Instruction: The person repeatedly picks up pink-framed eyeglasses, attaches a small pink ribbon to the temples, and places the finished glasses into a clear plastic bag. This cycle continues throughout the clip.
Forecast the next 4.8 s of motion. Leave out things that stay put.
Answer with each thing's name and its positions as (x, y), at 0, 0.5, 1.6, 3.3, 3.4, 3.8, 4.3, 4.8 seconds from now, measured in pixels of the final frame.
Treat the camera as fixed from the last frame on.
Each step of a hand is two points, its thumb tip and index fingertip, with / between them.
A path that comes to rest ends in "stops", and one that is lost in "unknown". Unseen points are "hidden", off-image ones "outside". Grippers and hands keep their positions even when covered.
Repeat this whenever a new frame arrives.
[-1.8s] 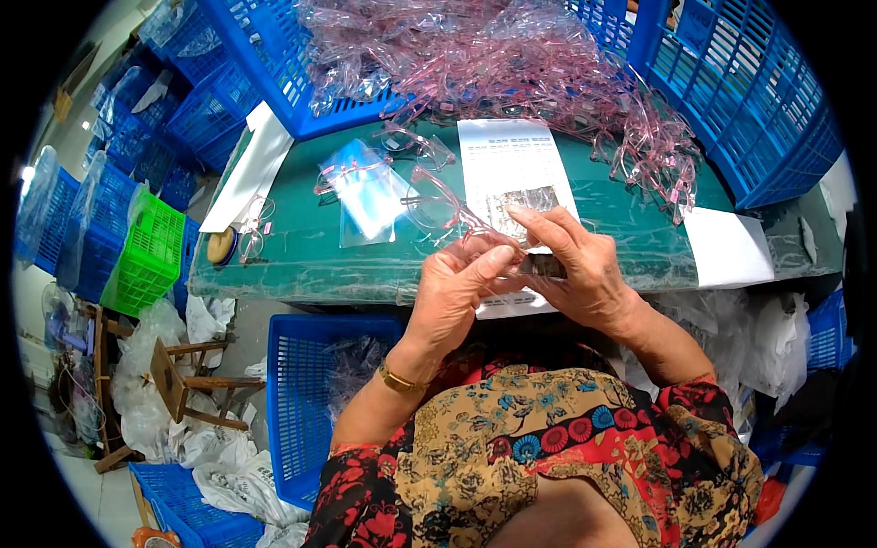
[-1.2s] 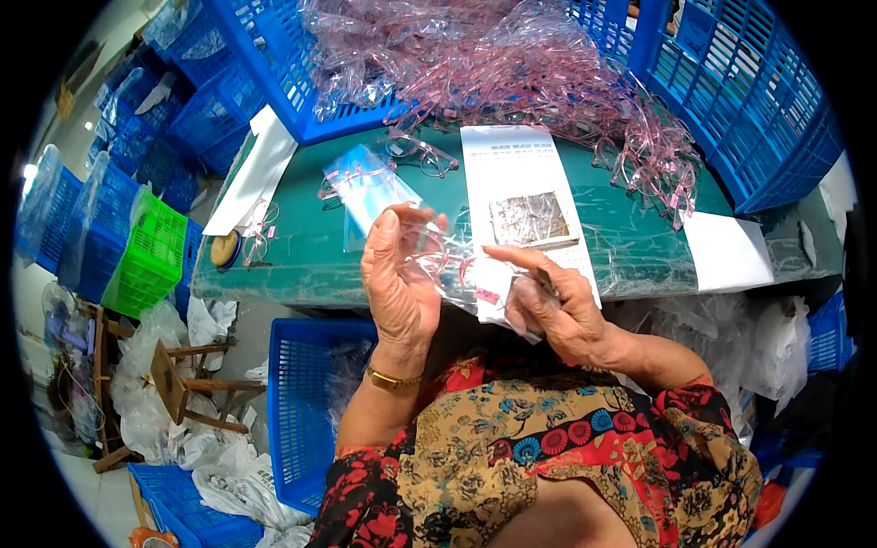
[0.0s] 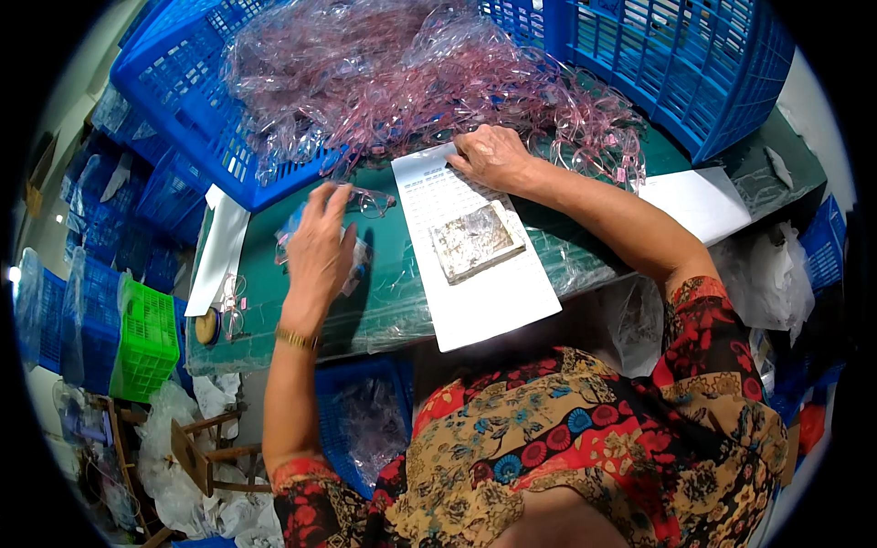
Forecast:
pink-framed eyeglasses: (360, 199) (334, 214) (381, 278) (383, 272) (384, 269) (376, 264) (375, 268) (378, 278)
metal tweezers: hidden hidden (409, 275) (408, 270) (409, 266) (441, 233) (444, 224) (436, 258)
left hand: (346, 225)/(344, 194) (317, 209)/(328, 209) (368, 278)/(371, 266) (369, 277)/(374, 263) (369, 278)/(373, 263) (363, 274)/(368, 256) (353, 281)/(364, 240) (353, 284)/(363, 250)
right hand: (451, 158)/(469, 156) (439, 171)/(462, 161) (371, 294)/(404, 294) (382, 289)/(415, 262) (383, 288)/(415, 258) (415, 250)/(420, 249) (420, 243)/(415, 249) (419, 275)/(424, 283)

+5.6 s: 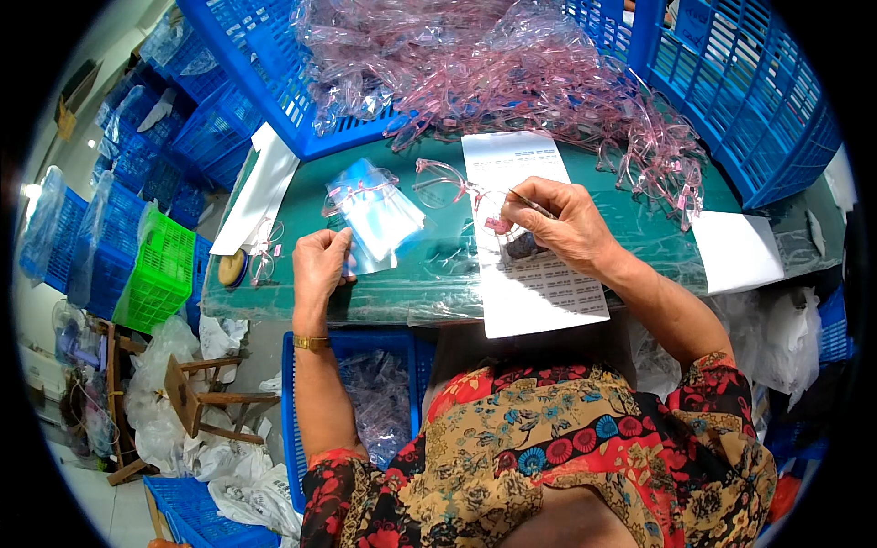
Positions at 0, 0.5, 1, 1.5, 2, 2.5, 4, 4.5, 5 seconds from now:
pink-framed eyeglasses: (469, 190) (465, 199) (478, 215) (484, 264) (491, 257) (490, 274) (495, 235) (494, 243) (487, 252)
clear plastic bag: (359, 236) (342, 238) (345, 225) (407, 227) (450, 230) (461, 237) (503, 236) (500, 244) (494, 257)
metal tweezers: (532, 205) (529, 212) (552, 236) (564, 295) (563, 297) (557, 317) (600, 272) (585, 273) (572, 275)
left hand: (348, 230)/(347, 252) (333, 239)/(339, 272) (350, 251)/(371, 254) (383, 242)/(410, 232) (451, 266)/(483, 264) (480, 263)/(504, 255) (424, 158)/(442, 166) (435, 176)/(442, 178) (439, 197)/(445, 199)
right hand: (510, 215)/(503, 215) (507, 221)/(502, 223) (529, 243)/(524, 239) (537, 304)/(534, 288) (532, 294)/(536, 246) (524, 315)/(536, 259) (567, 277)/(534, 252) (547, 276)/(520, 258) (542, 275)/(515, 267)

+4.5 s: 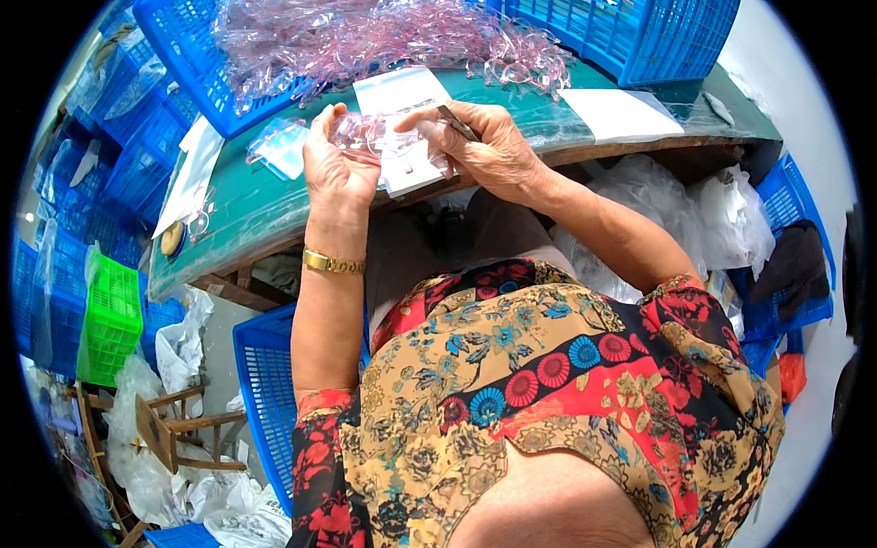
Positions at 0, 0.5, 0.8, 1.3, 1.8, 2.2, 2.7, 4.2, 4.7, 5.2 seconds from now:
pink-framed eyeglasses: (381, 137) (381, 155) (363, 179) (206, 371) hidden hidden hidden hidden hidden hidden
clear plastic bag: (386, 137) (388, 158) (371, 184) (213, 373) hidden hidden hidden hidden hidden hidden
pink-framed eyeglasses: hidden hidden hidden hidden hidden (302, 109) (255, 100) (375, 156) stops
metal tweezers: (458, 123) (455, 140) (442, 165) (462, 149) outside (624, 23) hidden (400, 135) (406, 147) (408, 145)
left hand: (328, 105)/(335, 107) (337, 129)/(343, 130) (322, 152)/(330, 153) (162, 338)/(177, 343) (274, 130)/(269, 127) (303, 107)/(285, 118) (232, 104)/(227, 115) (353, 142)/(385, 158) stops
right hand: (421, 127)/(399, 130) (424, 142)/(403, 149) (414, 168)/(394, 172) (449, 168)/(421, 162) outside/(587, 48) (638, 14)/(601, 85) (427, 76)/(443, 87) (372, 147)/(404, 156) (382, 156)/(415, 151) (386, 156)/(416, 148)

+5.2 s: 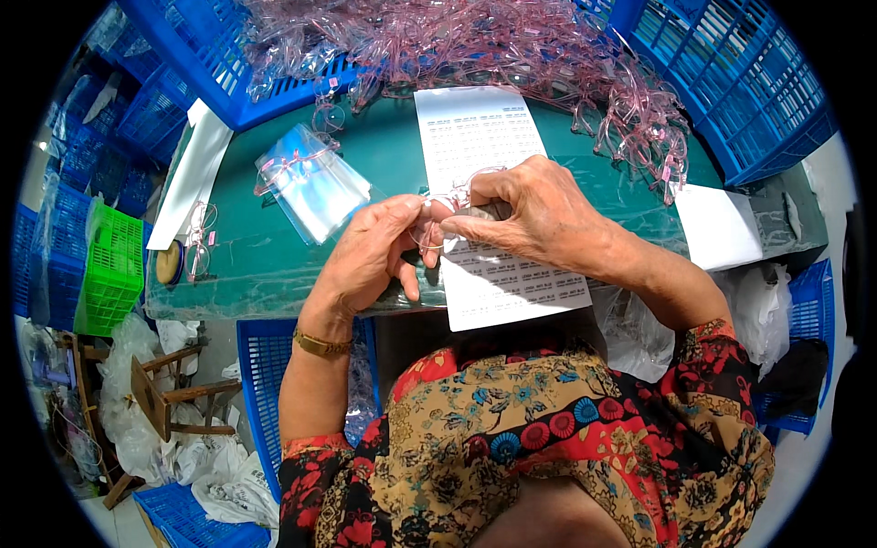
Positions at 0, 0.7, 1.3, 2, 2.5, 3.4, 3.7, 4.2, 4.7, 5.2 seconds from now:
pink-framed eyeglasses: (444, 214) (442, 210) (442, 202) (456, 133) (455, 147) (453, 151) (473, 217) (459, 227) (472, 234) (472, 223)
clear plastic bag: hidden hidden hidden (282, 182) (278, 201) (294, 231) (339, 207) (349, 192) (358, 194) (361, 191)
metal tweezers: (482, 211) (484, 204) (509, 171) (532, 117) (530, 127) (536, 133) (584, 235) (566, 260) (576, 262) (576, 257)
left hand: (417, 197)/(449, 214) (432, 232)/(445, 209) (413, 224)/(422, 209) (289, 200)/(278, 221) (281, 195)/(276, 225) (274, 254)/(317, 273) (315, 218)/(346, 209) (328, 206)/(368, 189) stops
right hand: (455, 228)/(488, 211) (456, 223)/(484, 194) (478, 187)/(461, 187) (505, 118)/(492, 136) (503, 131)/(494, 151) (503, 136)/(495, 154) (537, 234)/(533, 223) (520, 264)/(521, 242) (528, 259)/(527, 245) (527, 251)/(529, 238)

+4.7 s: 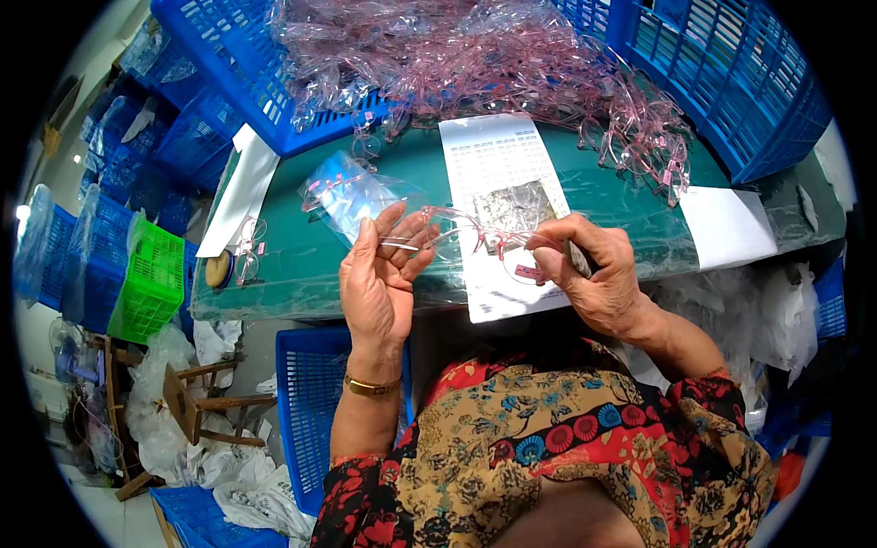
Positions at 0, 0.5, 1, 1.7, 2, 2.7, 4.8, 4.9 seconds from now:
pink-framed eyeglasses: (485, 237) (485, 228) (476, 242) (481, 228) (484, 228) (482, 225) (294, 376) (294, 376)
clear plastic bag: (391, 208) (393, 206) (387, 227) (432, 191) (422, 182) (449, 190) (294, 376) (294, 376)
metal tweezers: (577, 258) (577, 253) (569, 251) (556, 255) (563, 262) (554, 258) (564, 274) (562, 273)
left hand: (362, 223)/(401, 208) (362, 221)/(401, 207) (350, 226)/(386, 213) (417, 215)/(458, 195) (392, 214)/(438, 188) (459, 212)/(475, 200) (274, 323)/(260, 314) (273, 307)/(260, 299)
right hand: (535, 257)/(533, 244) (534, 251)/(535, 239) (528, 253)/(523, 246) (519, 254)/(517, 205) (520, 259)/(523, 207) (514, 253)/(518, 204) (531, 283)/(509, 275) (531, 281)/(509, 275)

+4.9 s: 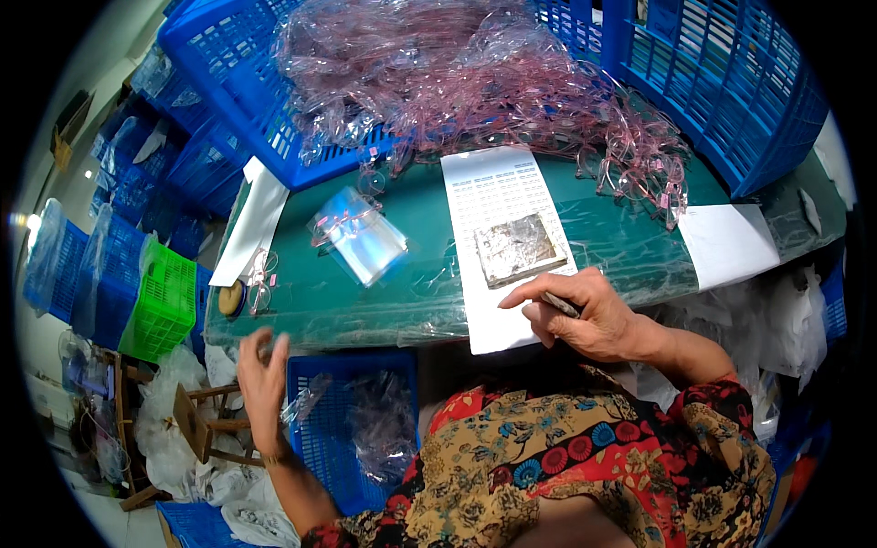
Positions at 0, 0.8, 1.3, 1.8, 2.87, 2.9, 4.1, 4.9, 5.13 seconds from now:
pink-framed eyeglasses: (373, 173) (359, 150) (508, 249) (506, 256) (493, 257) (494, 258) (495, 250) (496, 201) (498, 190)
metal tweezers: (559, 304) (554, 168) hidden hidden (527, 257) (528, 258) (548, 209) (558, 180) (564, 174)
left hand: (287, 333)/(274, 324) (342, 148)/(345, 161) (466, 255)/(479, 278) (461, 252)/(481, 279) (464, 244)/(493, 262) (463, 244)/(493, 262) (468, 277)/(470, 264) (339, 248)/(327, 270) (346, 248)/(331, 261)
right hand: (529, 313)/(508, 307) (552, 165)/(563, 179) (538, 154)/(556, 156) (537, 158)/(557, 160) (496, 269)/(528, 270) (497, 269)/(529, 270) (522, 219)/(525, 217) (538, 186)/(537, 194) (542, 175)/(542, 185)

